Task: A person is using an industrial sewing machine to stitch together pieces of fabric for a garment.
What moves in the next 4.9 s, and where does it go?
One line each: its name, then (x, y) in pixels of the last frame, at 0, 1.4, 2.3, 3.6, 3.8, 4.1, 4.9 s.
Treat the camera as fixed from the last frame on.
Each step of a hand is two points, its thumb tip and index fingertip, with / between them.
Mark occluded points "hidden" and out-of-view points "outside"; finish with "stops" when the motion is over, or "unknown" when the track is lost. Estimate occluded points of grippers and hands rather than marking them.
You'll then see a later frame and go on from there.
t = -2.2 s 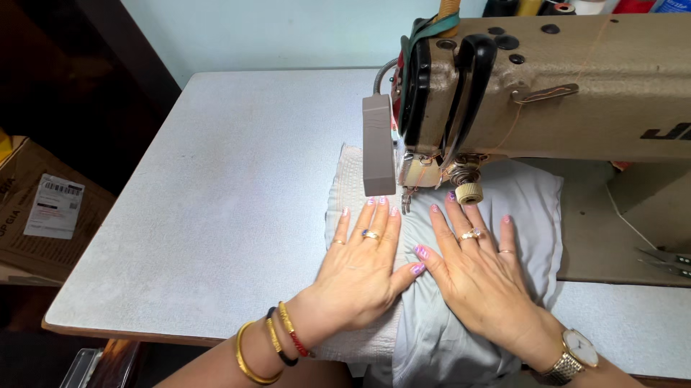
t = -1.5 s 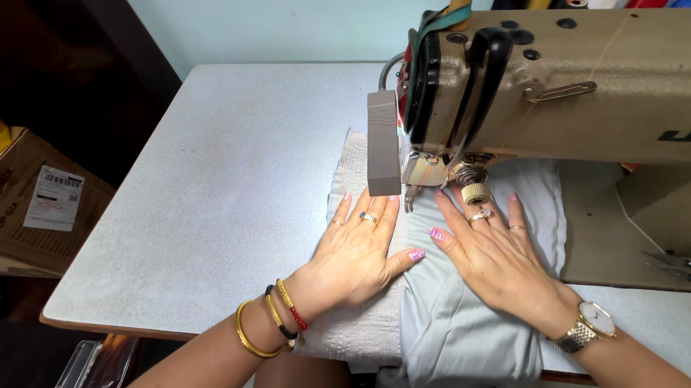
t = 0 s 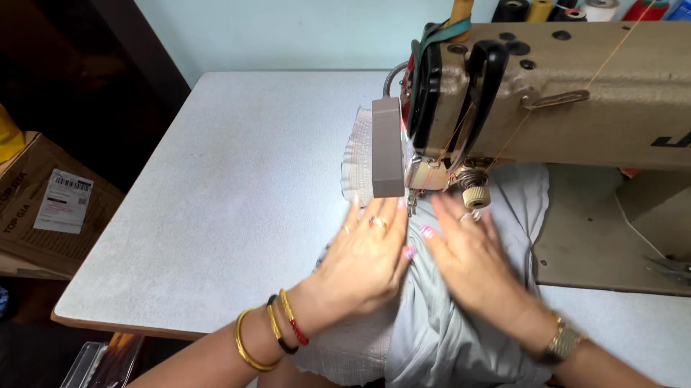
light grey garment with shirred waistband: (434, 293) (443, 269) (433, 269) (434, 247) (433, 239) (431, 228) (420, 212)
left hand: (414, 249)/(405, 204) (419, 247)/(404, 188) (421, 265)/(405, 216) (422, 242)/(402, 185) (420, 236)/(402, 180) (420, 225)/(407, 173) (415, 247)/(403, 203)
right hand: (422, 232)/(429, 202) (442, 212)/(431, 192) (420, 245)/(429, 204) (437, 223)/(428, 193) (431, 217)/(425, 193) (426, 205)/(423, 190) (422, 221)/(428, 199)

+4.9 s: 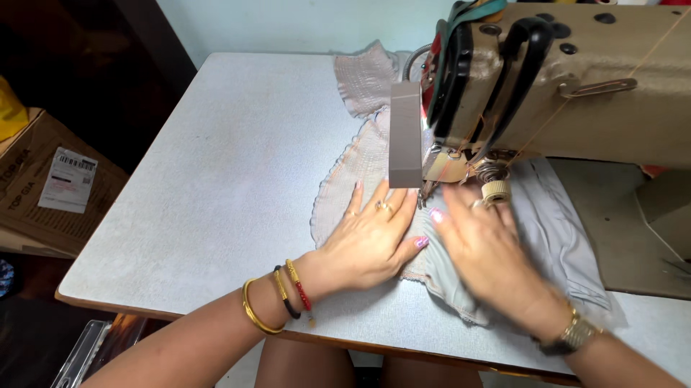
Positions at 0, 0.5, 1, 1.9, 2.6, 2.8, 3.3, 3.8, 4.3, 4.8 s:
light grey garment with shirred waistband: (432, 205) (435, 202) (434, 193) (382, 135) (376, 110) (382, 102) (344, 129) (262, 254) (357, 290) (391, 304)
left hand: (426, 241)/(414, 195) (410, 239)/(412, 194) (413, 223)/(417, 185) (413, 195)/(418, 163) (413, 172)/(413, 144) (398, 141)/(397, 113) (362, 174)/(333, 145) (388, 331)/(362, 354) (413, 244)/(413, 192) (424, 275)/(409, 204)
right hand: (434, 214)/(440, 191) (444, 232)/(446, 194) (444, 211)/(447, 190) (437, 177)/(440, 162) (452, 158)/(457, 148) (458, 154)/(463, 150) (468, 184)/(486, 212) (433, 296)/(425, 256) (427, 278)/(454, 226) (444, 272)/(458, 215)

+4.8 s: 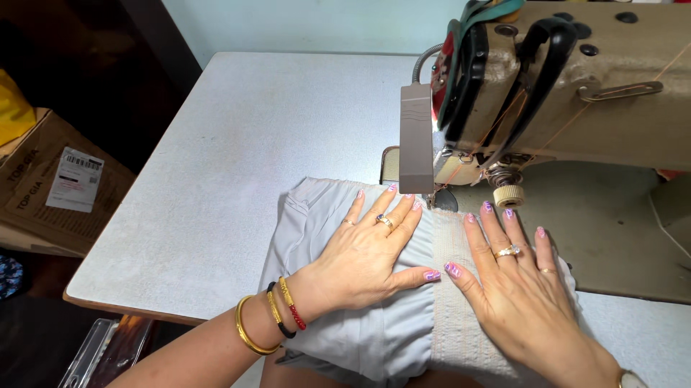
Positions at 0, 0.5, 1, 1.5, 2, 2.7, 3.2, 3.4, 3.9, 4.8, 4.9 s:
light grey garment with shirred waistband: (399, 307) (404, 307) (408, 293) (410, 277) (410, 262) (410, 285) (407, 270) (408, 261) (407, 244) (418, 243) (419, 237)
left hand: (434, 279)/(418, 206) (436, 276)/(417, 203) (429, 254)/(416, 192) (422, 233)/(423, 165) (427, 205)/(427, 153) (428, 263)/(417, 205) (421, 241)/(419, 188) (420, 231)/(417, 190) (418, 200)/(428, 160) (429, 260)/(418, 207) (420, 256)/(418, 204)
right hand: (454, 275)/(468, 217) (456, 271)/(467, 217) (459, 247)/(467, 200) (458, 231)/(467, 187) (451, 198)/(466, 181) (459, 252)/(471, 202) (460, 234)/(470, 191) (460, 224)/(467, 188) (462, 203)/(468, 185) (457, 242)/(466, 196) (461, 242)/(468, 196)

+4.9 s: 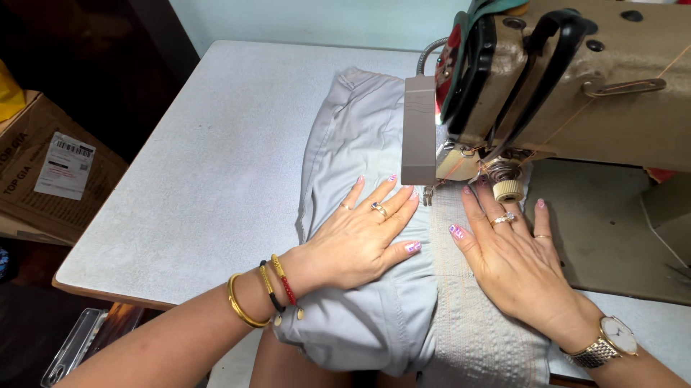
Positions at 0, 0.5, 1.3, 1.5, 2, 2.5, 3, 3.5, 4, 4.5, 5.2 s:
light grey garment with shirred waistband: (416, 232) (416, 222) (404, 215) (401, 212) (403, 226) (407, 214) (389, 200) (392, 185) (377, 169) (381, 162) (380, 142)
left hand: (416, 249)/(416, 199) (413, 230)/(418, 188) (414, 187)/(427, 160) (413, 177)/(426, 157) (424, 199)/(438, 156) (413, 233)/(415, 195) (413, 210)/(421, 181) (411, 182)/(427, 160) (421, 227)/(421, 192) (408, 226)/(417, 188) (411, 190)/(423, 160)
right hand: (457, 237)/(465, 192) (457, 225)/(466, 184) (450, 180)/(462, 159) (449, 177)/(460, 153) (455, 196)/(467, 186) (453, 221)/(460, 187) (459, 204)/(463, 185) (446, 176)/(452, 159) (447, 216)/(450, 180) (448, 225)/(456, 185) (446, 185)/(455, 165)

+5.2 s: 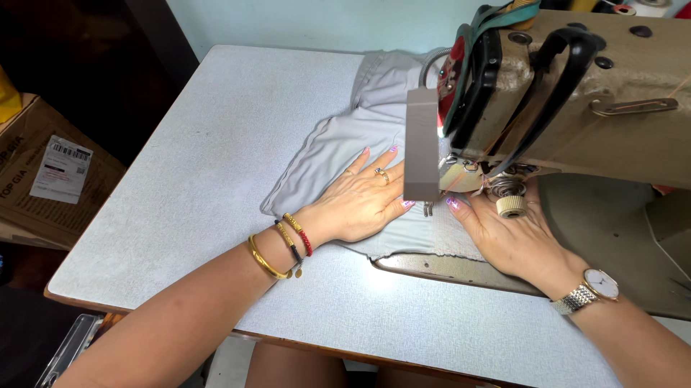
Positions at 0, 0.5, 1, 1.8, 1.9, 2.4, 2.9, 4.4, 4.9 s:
light grey garment with shirred waistband: (380, 151) (382, 134) (381, 118) (309, 201) (294, 221) (376, 291) (414, 315) (451, 305) (450, 290)
left hand: (412, 200)/(424, 169) (412, 180)/(424, 156) (413, 163)/(426, 141) (350, 234)/(297, 215) (359, 267)/(304, 248) outside (410, 293)/(417, 236) (444, 258)/(415, 199) (447, 238)/(411, 194)
right hand: (447, 196)/(456, 174) (438, 190)/(450, 171) (447, 165)/(456, 148) (427, 233)/(483, 240) (423, 249)/(482, 238) (459, 224)/(514, 210) (429, 282)/(450, 230) (468, 248)/(465, 199) (468, 229)/(469, 192)

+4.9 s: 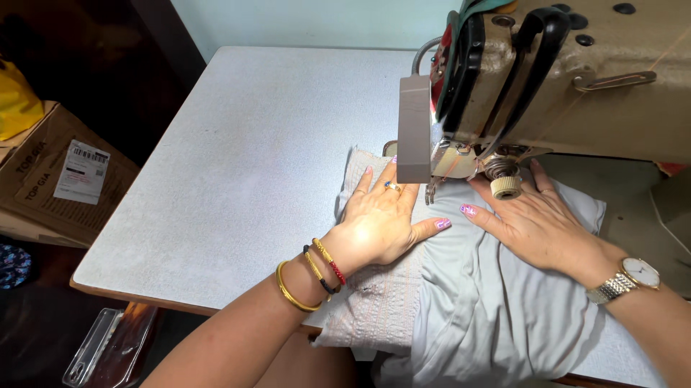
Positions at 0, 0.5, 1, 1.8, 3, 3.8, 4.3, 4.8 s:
light grey garment with shirred waistband: (453, 275) (454, 267) (446, 288) (446, 272) (451, 254) (444, 263) (448, 249) (454, 242)
left hand: (448, 222)/(414, 182) (454, 209)/(436, 150) (429, 256)/(412, 202) (437, 246)/(419, 176) (445, 209)/(424, 153) (432, 267)/(414, 198) (438, 257)/(419, 177) (439, 236)/(415, 177)
right hand: (470, 214)/(471, 179) (470, 187)/(467, 147) (453, 253)/(456, 207) (459, 229)/(457, 187) (456, 174)/(459, 154) (460, 247)/(456, 199) (461, 222)/(452, 182) (464, 202)/(462, 191)

